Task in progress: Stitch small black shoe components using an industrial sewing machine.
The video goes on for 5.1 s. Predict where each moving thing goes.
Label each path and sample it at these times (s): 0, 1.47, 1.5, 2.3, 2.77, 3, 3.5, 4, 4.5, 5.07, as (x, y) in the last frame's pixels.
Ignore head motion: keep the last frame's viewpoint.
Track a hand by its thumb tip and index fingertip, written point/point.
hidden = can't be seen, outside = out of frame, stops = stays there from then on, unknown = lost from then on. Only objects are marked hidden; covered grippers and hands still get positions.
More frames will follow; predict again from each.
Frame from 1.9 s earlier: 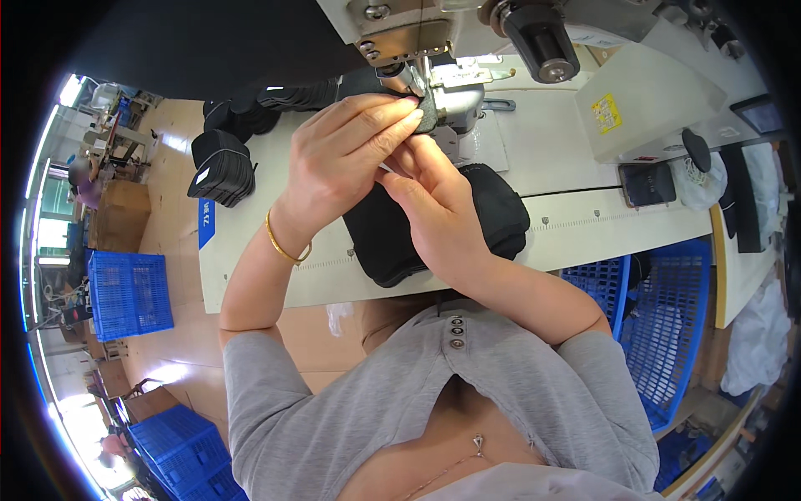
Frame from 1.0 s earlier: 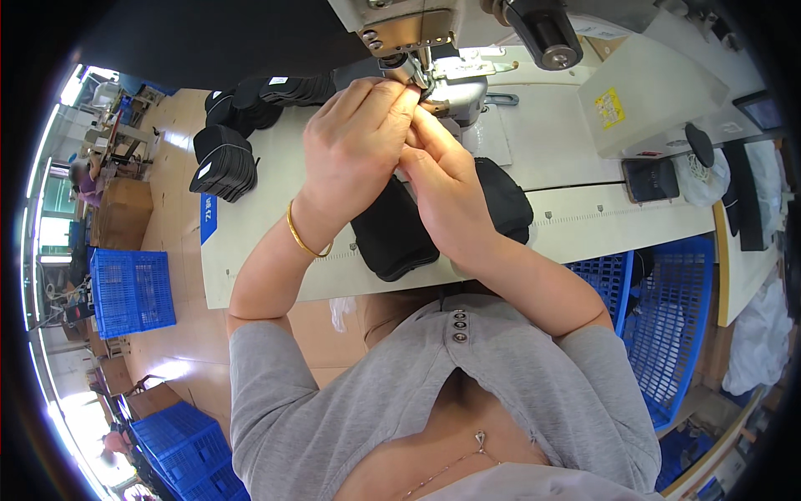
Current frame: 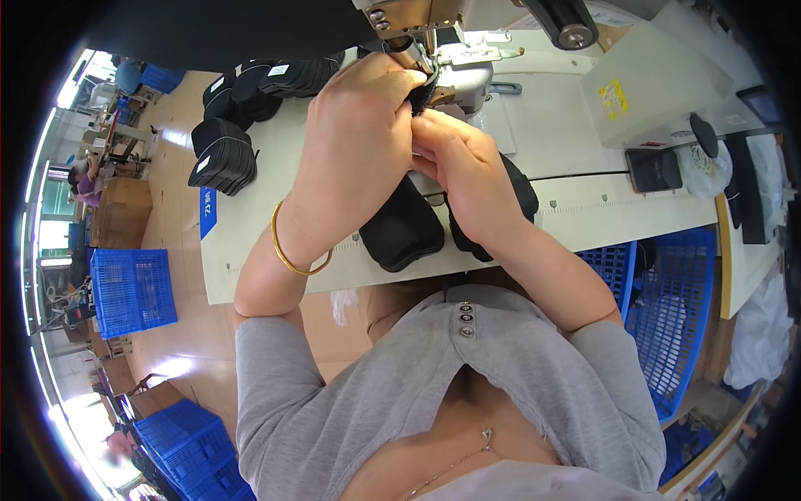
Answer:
black two-layer shoe component: (421, 95) (397, 104) (397, 102) (376, 71) (392, 84) (397, 80) (377, 73) (361, 67) (378, 65) (386, 82)
left hand: (403, 98)/(417, 78) (425, 161)/(443, 123) (428, 163)/(446, 123) (416, 114)/(436, 88) (408, 135)/(428, 103) (404, 133)/(427, 105) (403, 136)/(425, 100) (404, 124)/(417, 84) (404, 107)/(420, 82) (413, 114)/(418, 86)
right hand: (415, 118)/(396, 131) (456, 145)/(426, 135) (458, 145)/(428, 135) (447, 117)/(417, 114) (438, 120)/(412, 120) (438, 120)/(414, 116) (438, 125)/(411, 111) (423, 137)/(402, 89) (425, 140)/(408, 94) (431, 142)/(413, 98)

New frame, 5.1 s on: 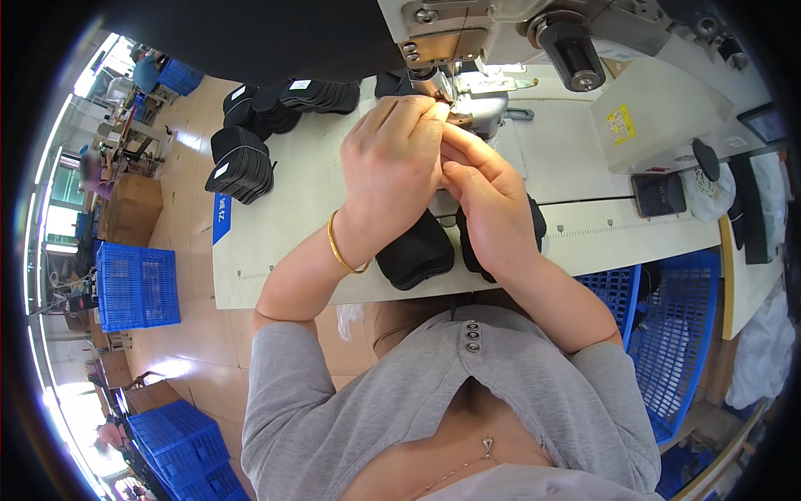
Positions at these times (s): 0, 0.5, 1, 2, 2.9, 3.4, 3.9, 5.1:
black two-layer shoe component: (408, 105) (414, 120) (409, 111) (388, 86) (397, 88) stops
black rounded fabric panel: (416, 248) (416, 248) (416, 248) (416, 248) (437, 228) (396, 205) (411, 195) (418, 125)
black fabric lining panel: (533, 222) (533, 222) (533, 222) (533, 222) (493, 217) (534, 170) (422, 188) (421, 133)
stack of black fabric panels: (417, 253) (417, 253) (417, 253) (417, 253) (440, 236) (431, 232) stops
left hand: (431, 137)/(437, 110) (401, 155)/(428, 115) (444, 177)/(452, 142) (386, 63)/(398, 51) (444, 226)/(412, 181) (394, 179)/(395, 157) (392, 172)/(383, 149) (410, 80)/(411, 75)
right hand: (447, 164)/(431, 121) (439, 165)/(428, 133) (451, 165)/(427, 149) (510, 189)/(526, 175) (517, 204)/(521, 191) (570, 176)/(570, 163) (471, 218)/(473, 215) (467, 130)/(453, 149)

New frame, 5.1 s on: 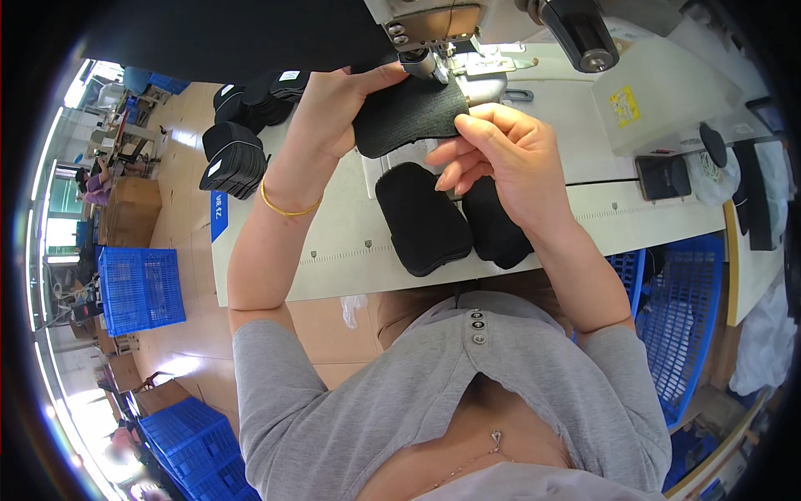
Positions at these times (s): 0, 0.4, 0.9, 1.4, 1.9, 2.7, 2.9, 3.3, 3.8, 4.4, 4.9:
black rounded fabric panel: (408, 113) (414, 112) (419, 95) (412, 88) (393, 77) (374, 68) (375, 65) (376, 65) (413, 95) (405, 114) (399, 106)
black fabric lining panel: (413, 120) (418, 119) hidden hidden hidden hidden hidden hidden (457, 137) (466, 130) hidden
left hand: (401, 64)/(402, 58) (394, 111)/(378, 74) (411, 132)/(433, 110) (408, 139)/(434, 111) (401, 131)/(425, 100) (423, 125)/(423, 112) (426, 122)/(419, 116) (423, 98)/(427, 91) (439, 136)/(440, 123) (439, 160)/(453, 135) (448, 161)/(457, 126)
right hand: (463, 115)/(450, 134) (465, 120)/(451, 138) (435, 165)/(416, 120) (428, 164)/(406, 127) (408, 150)/(395, 107) (432, 135)/(407, 103) (441, 134)/(416, 106) (428, 150)/(416, 121) (448, 151)/(422, 152) (468, 151)/(436, 145) (473, 136)/(443, 130)

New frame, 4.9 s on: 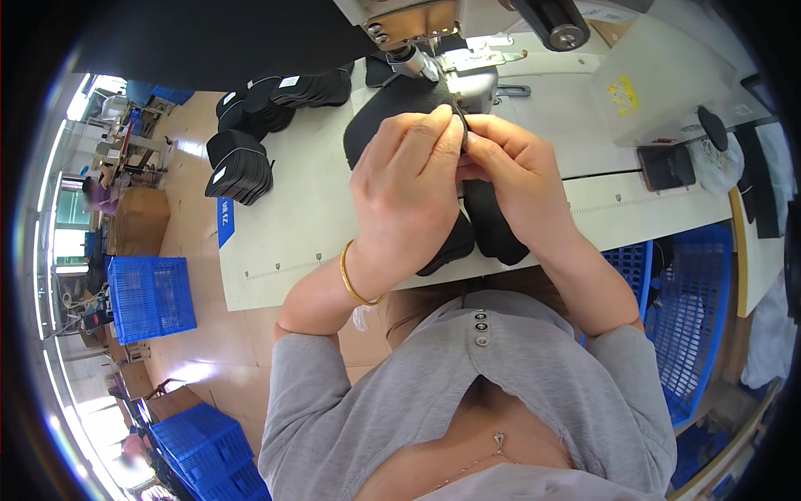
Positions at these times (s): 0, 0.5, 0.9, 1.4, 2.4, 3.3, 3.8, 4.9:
black rounded fabric panel: (396, 105) (384, 86) (388, 93) (382, 80) (391, 75) (412, 102) (398, 103) (410, 113)
left hand: (446, 157)/(453, 122) (431, 117)/(446, 97) (421, 140)/(437, 110) (409, 125)/(428, 96) (412, 114)/(422, 87) (394, 138)/(423, 93) (416, 170)/(429, 131) (368, 92)/(371, 74)
right hand: (469, 131)/(440, 127) (460, 116)/(431, 114) (457, 123)/(428, 117) (443, 126)/(418, 104) (435, 151)/(422, 100) (428, 149)/(416, 119) (431, 158)/(414, 157) (451, 124)/(418, 120)

